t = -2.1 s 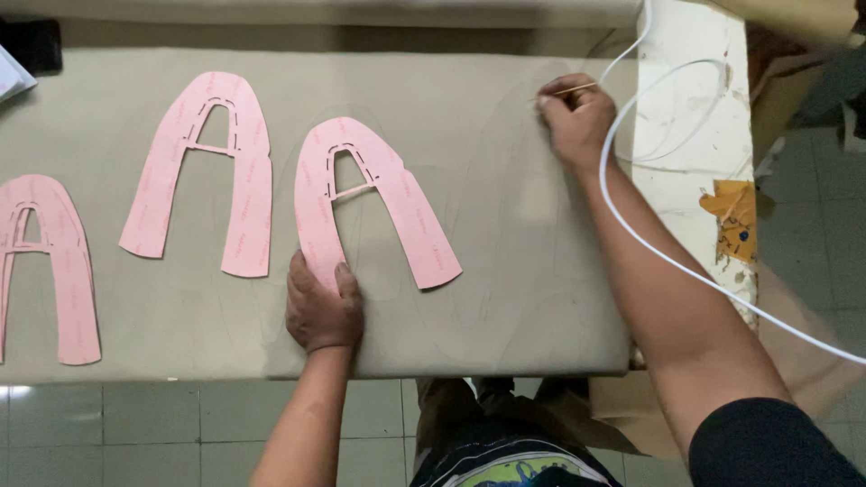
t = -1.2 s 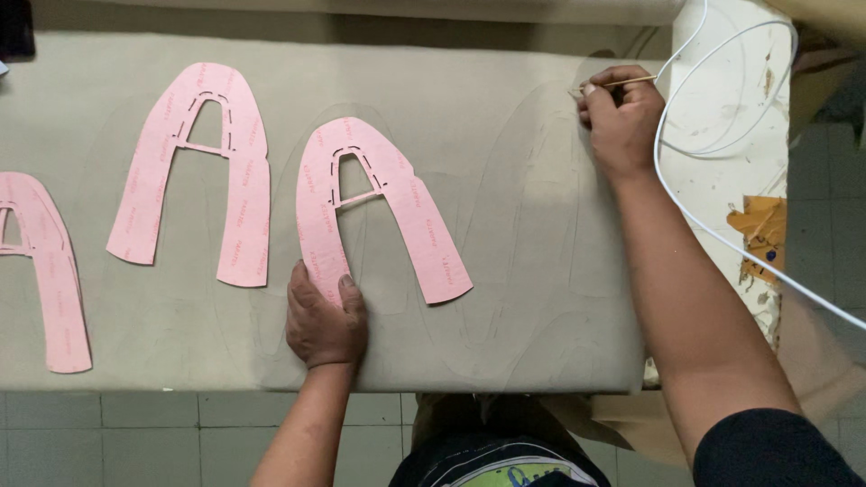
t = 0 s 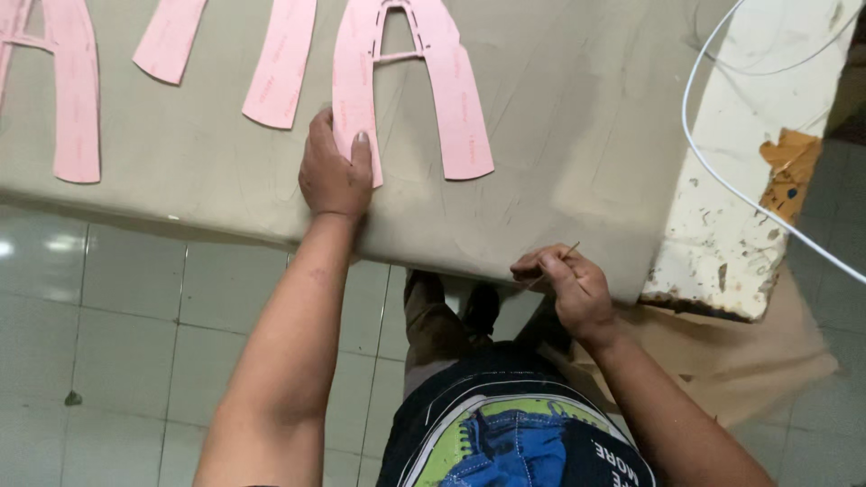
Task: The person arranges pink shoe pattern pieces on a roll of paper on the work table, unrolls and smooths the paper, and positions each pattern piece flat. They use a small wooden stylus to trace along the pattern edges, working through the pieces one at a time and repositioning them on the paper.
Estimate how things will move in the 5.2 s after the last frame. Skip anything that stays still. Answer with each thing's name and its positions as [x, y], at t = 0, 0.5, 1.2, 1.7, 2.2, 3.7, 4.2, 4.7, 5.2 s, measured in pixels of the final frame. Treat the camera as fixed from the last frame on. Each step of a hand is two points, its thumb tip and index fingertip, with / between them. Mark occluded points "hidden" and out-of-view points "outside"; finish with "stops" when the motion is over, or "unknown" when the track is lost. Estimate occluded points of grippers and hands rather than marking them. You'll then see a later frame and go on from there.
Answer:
pink shoe pattern piece: [398, 57] [478, 239] [446, 152] [381, 93] [394, 80] [81, 76] [47, 82] outside outside
small wooden stylus: [553, 265] [538, 253] [517, 237] [405, 171] [414, 158] [136, 126] [118, 158] hidden hidden
left hand: [361, 138]/[330, 108] [430, 323]/[420, 293] outside unknown
right hand: [546, 258]/[527, 264] [546, 294]/[536, 280] [499, 252]/[495, 246] [386, 175]/[390, 174] [398, 163]/[412, 162] [111, 141]/[153, 126] [93, 165]/[127, 157] [138, 101]/[180, 82] [138, 62]/[196, 39]

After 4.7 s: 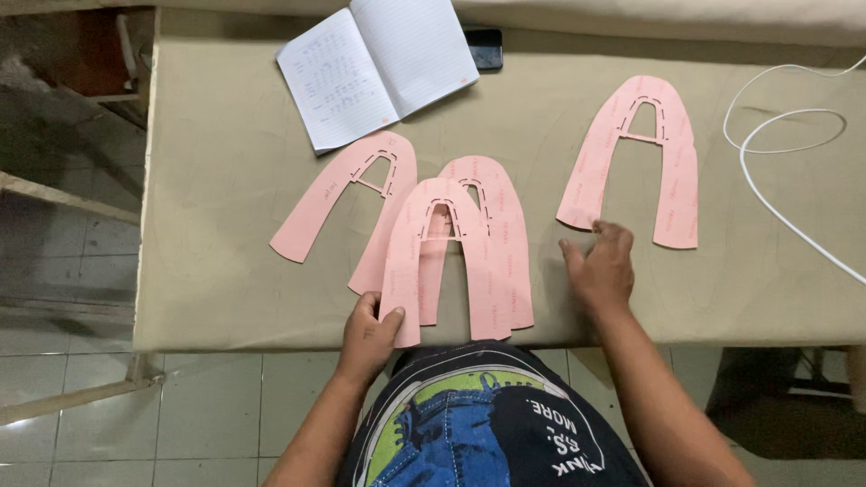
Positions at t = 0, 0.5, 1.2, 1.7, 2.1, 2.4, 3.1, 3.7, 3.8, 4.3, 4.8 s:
pink shoe pattern piece: [441, 239] [455, 236] [407, 239] [407, 239] [406, 239] [404, 239] [344, 203] [368, 226] [368, 242] [410, 291] outside
pink shoe pattern piece: [643, 139] [643, 139] [638, 140] [637, 99] [559, 152] [560, 161] [608, 130] stops
pink shoe pattern piece: [468, 219] [464, 223] [408, 233] [407, 234] [407, 233] [405, 232] [345, 200] [371, 224] [371, 240] [422, 292] outside
pink shoe pattern piece: [369, 187] [369, 187] [369, 187] [369, 187] [369, 187] [369, 187] [337, 194] [371, 221] [372, 238] [428, 296] outside
small wooden stylus: hidden hidden hidden hidden [602, 214] [600, 237] [537, 233] [483, 229] [472, 231] [444, 234] [395, 259]
left hand: [401, 310]/[395, 301] [421, 304]/[420, 293] [384, 320]/[380, 300] [383, 318]/[382, 299] [382, 319]/[382, 301] [379, 316]/[382, 298] [294, 248]/[263, 219] [360, 287]/[346, 275] [361, 306]/[354, 290] [357, 320]/[347, 300] [38, 369]/[32, 353]
right hand: [562, 248]/[596, 226] [551, 217]/[601, 192] [547, 214]/[588, 191] [583, 195]/[602, 166] [615, 226]/[606, 198] [611, 230]/[612, 197] [562, 261]/[559, 246] [458, 248]/[455, 233] [451, 252]/[451, 224] [439, 257]/[429, 251] [375, 274]/[379, 269]

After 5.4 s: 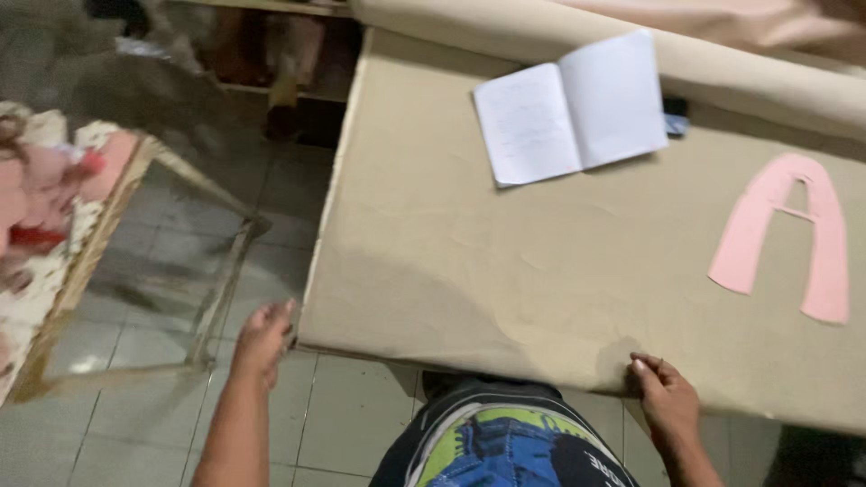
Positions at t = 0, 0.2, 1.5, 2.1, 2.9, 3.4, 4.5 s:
small wooden stylus: [658, 367] [740, 427] [761, 431] [752, 484] [719, 486] hidden hidden
beige roll of paper: [609, 203] [658, 227] [683, 270] [667, 287] [656, 306] [653, 317] [682, 295]
left hand: [281, 299]/[277, 302] [321, 324]/[303, 317] [314, 367]/[314, 363] [309, 422]/[316, 429] [326, 443]/[327, 459] [337, 469]/[330, 481] [510, 326]/[489, 287]
right hand: [639, 363]/[632, 359] [719, 402]/[705, 409] [739, 410]/[737, 429] [725, 460]/[729, 480] [692, 464]/[686, 473] [704, 482]/[689, 484] outside

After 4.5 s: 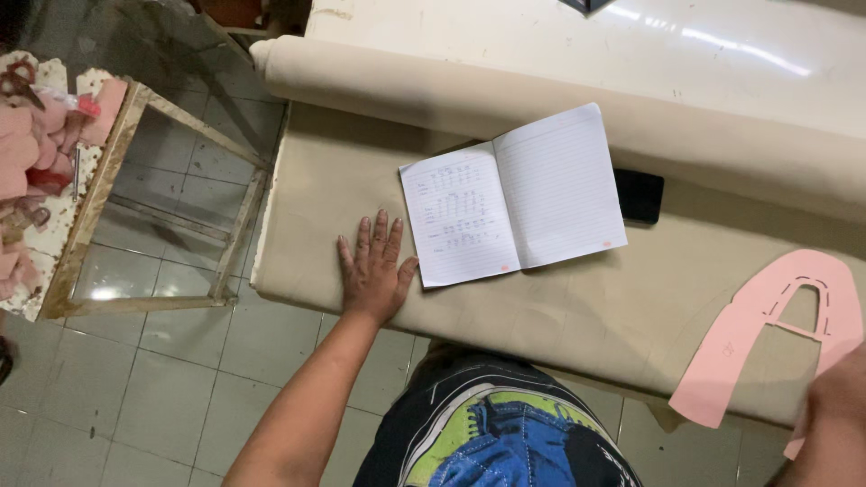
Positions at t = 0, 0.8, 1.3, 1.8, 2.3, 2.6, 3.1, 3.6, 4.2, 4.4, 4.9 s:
pink shoe pattern piece: [794, 330] [794, 330] [794, 330] [794, 330] [794, 330] [794, 330] [794, 330] [794, 330] [794, 330] outside [536, 374]
small wooden stylus: hidden hidden hidden hidden hidden hidden hidden hidden hidden outside [717, 446]
beige roll of paper: [595, 237] [623, 217] [625, 156] [606, 149] [585, 168] [575, 177] [599, 215] stops
open lined notebook: [507, 204] [507, 204] [552, 191] [537, 222] [757, 66] [736, 91] stops
black smartphone: [639, 196] [639, 196] [639, 196] [639, 196] [639, 196] [639, 196] [643, 155] [638, 152] [647, 138] stops
left hand: [414, 259]/[397, 220] [441, 148]/[439, 88] [513, 34]/outside outside outside outside outside [435, 188]/[423, 144] [383, 320]/[367, 278] [385, 320]/[369, 278] [390, 319]/[376, 274]
right hand: [828, 346]/[820, 358] [765, 343]/[786, 345] [613, 299]/[638, 298] [579, 314]/[577, 298] [805, 150]/[828, 147] [748, 205]/[817, 187] [672, 195]/[723, 160] [597, 221]/[647, 197] [783, 411]/[842, 428] outside [689, 405]/[691, 399]

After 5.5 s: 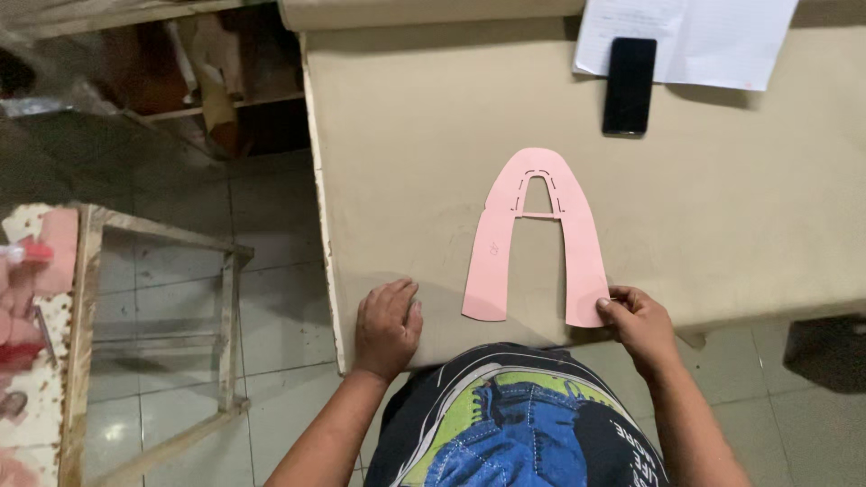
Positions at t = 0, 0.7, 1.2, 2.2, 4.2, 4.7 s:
pink shoe pattern piece: [539, 216] [549, 235] [556, 241] [714, 252] [807, 213] outside
beige roll of paper: [595, 176] [595, 176] [595, 176] [595, 176] [699, 192] [665, 193]
left hand: [419, 308]/[416, 286] [481, 319]/[477, 287] [485, 320]/[477, 283] [711, 348]/[723, 302] [756, 241]/[745, 234] [809, 257]/[830, 237]
right hand: [602, 302]/[601, 295] [605, 333]/[600, 329] [619, 329]/[613, 323] [697, 368]/[682, 361] [725, 386]/[717, 387] [844, 406]/[818, 399]

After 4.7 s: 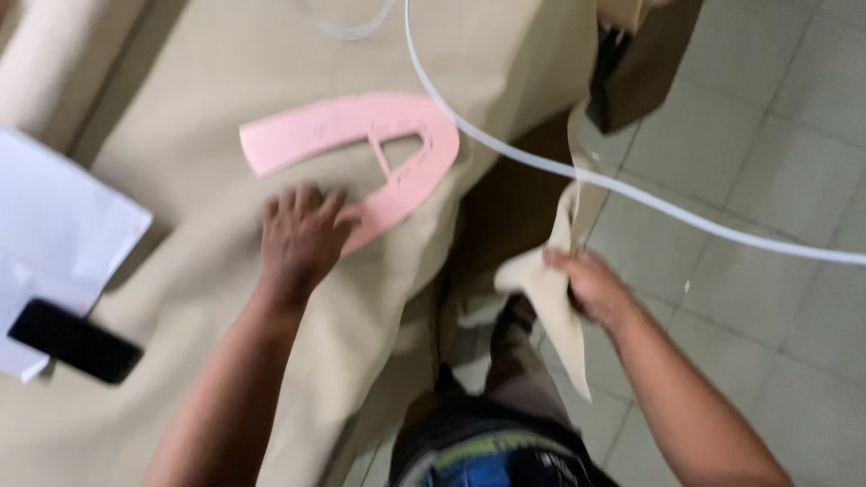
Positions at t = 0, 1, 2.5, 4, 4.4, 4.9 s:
pink shoe pattern piece: [380, 158] [388, 155] [570, 353] [470, 245] [424, 320] [224, 375]
beige roll of paper: [311, 203] [304, 210] [363, 224] [311, 219] [297, 225] [297, 225]
left hand: [358, 225]/[345, 199] [496, 250]/[492, 260] [494, 345]/[521, 327] [410, 314]/[416, 265] [336, 412]/[348, 358] outside
right hand: [544, 252]/[533, 257] [551, 307]/[549, 278] [672, 394]/[665, 390] [678, 240]/[705, 233] [395, 247]/[389, 256] [279, 369]/[276, 351]

